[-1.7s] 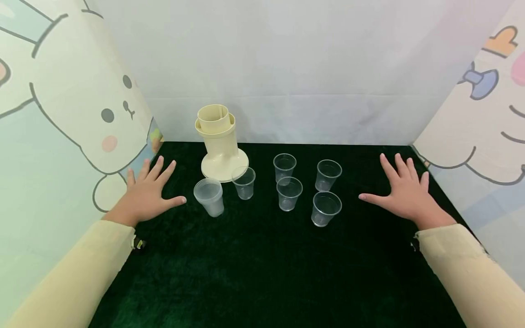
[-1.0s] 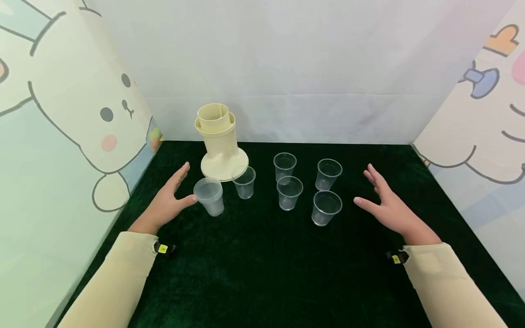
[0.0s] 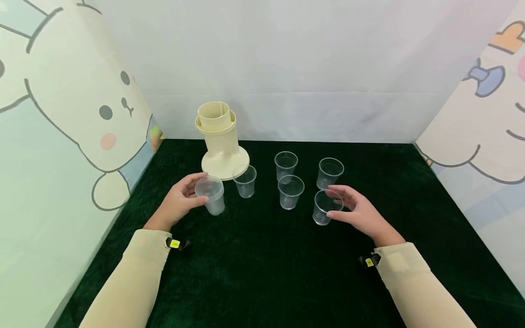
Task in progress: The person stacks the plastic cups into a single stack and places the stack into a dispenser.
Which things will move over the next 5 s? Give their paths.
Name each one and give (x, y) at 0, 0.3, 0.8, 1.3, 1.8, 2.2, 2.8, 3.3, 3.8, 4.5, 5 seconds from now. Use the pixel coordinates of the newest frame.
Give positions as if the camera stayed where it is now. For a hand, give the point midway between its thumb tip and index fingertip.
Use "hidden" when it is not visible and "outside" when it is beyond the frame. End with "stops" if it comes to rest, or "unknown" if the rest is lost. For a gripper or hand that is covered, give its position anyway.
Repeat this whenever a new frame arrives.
clear plastic cup: (326, 207) (326, 207) (328, 204) (330, 182) (308, 162) (279, 160) (236, 166) (207, 166) (206, 169) (208, 179) (210, 187)
right hand: (332, 200) (332, 200) (334, 196) (335, 169) (311, 148) (280, 146) (232, 152) (201, 154) (198, 156) (200, 167) (202, 168)

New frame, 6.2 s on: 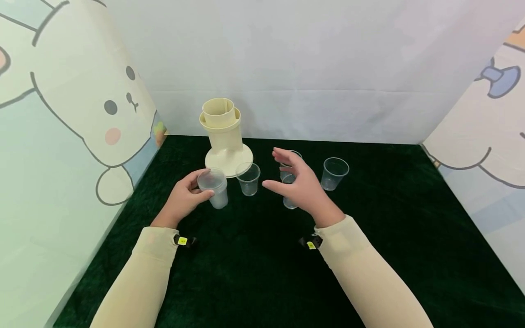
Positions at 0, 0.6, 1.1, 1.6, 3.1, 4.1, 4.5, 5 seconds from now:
clear plastic cup: (334, 173) (334, 173) (334, 173) (334, 173) (333, 172) (333, 165) (327, 159) (309, 150)
right hand: (269, 164) (319, 156) (345, 147) (349, 151) (339, 163) (337, 154) (330, 146) (310, 139)

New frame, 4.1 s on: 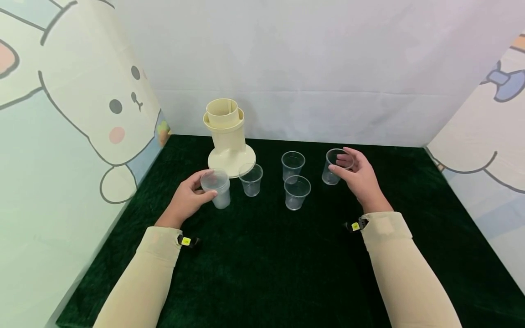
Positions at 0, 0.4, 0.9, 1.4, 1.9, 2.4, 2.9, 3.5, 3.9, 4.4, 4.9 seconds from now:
clear plastic cup: (336, 167) (330, 161) (313, 151) (282, 153) (256, 157) (240, 159) (223, 161) (214, 166) (215, 174) (216, 181) (216, 186)
right hand: (341, 156) (334, 148) (313, 140) (282, 140) (252, 144) (236, 148) (218, 149) (206, 155) (207, 161) (209, 169) (212, 174)

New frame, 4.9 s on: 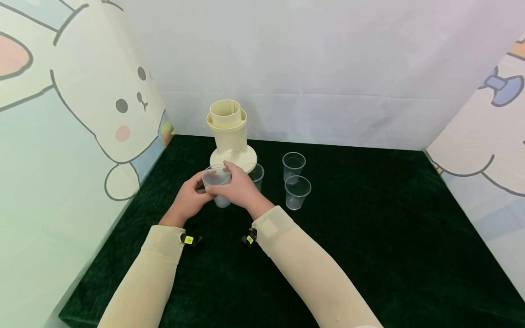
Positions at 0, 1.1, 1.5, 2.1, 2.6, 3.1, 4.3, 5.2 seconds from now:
stack of translucent plastic cups: (221, 198) (219, 187) stops
clear plastic cup: (297, 192) (297, 192) (297, 192) (297, 192) (297, 192) (298, 188) (300, 190) (296, 178)
right hand: (214, 172) (246, 169) (275, 167) (302, 168) (304, 176) (299, 181) (299, 184) (293, 171)

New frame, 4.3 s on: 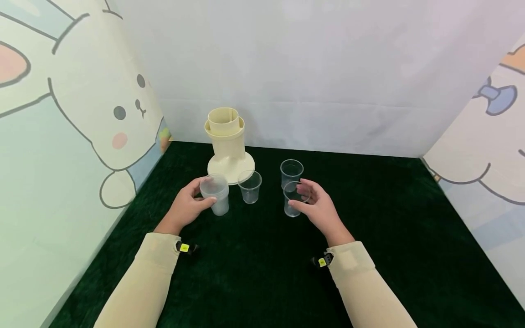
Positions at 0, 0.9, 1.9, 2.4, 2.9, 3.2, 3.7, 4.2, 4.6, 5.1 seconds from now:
clear plastic cup: (296, 199) (291, 188) (268, 167) (258, 162) (237, 162) (222, 165) (213, 169) (214, 176) (214, 178) (214, 182)
right hand: (296, 190) (290, 178) (266, 152) (250, 146) (230, 148) (216, 151) (206, 155) (208, 164) (207, 167) (208, 171)

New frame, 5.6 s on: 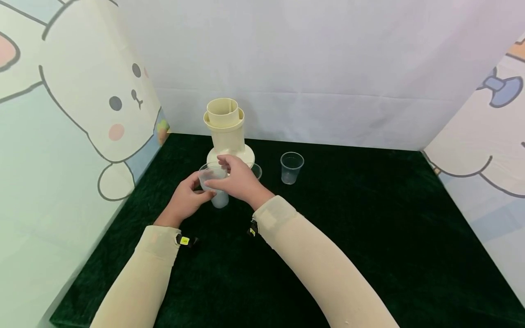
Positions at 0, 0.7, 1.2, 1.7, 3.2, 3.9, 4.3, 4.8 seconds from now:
right hand: (209, 168) (225, 164) (247, 162) (275, 156) (293, 154) (290, 157) (289, 157) (287, 151)

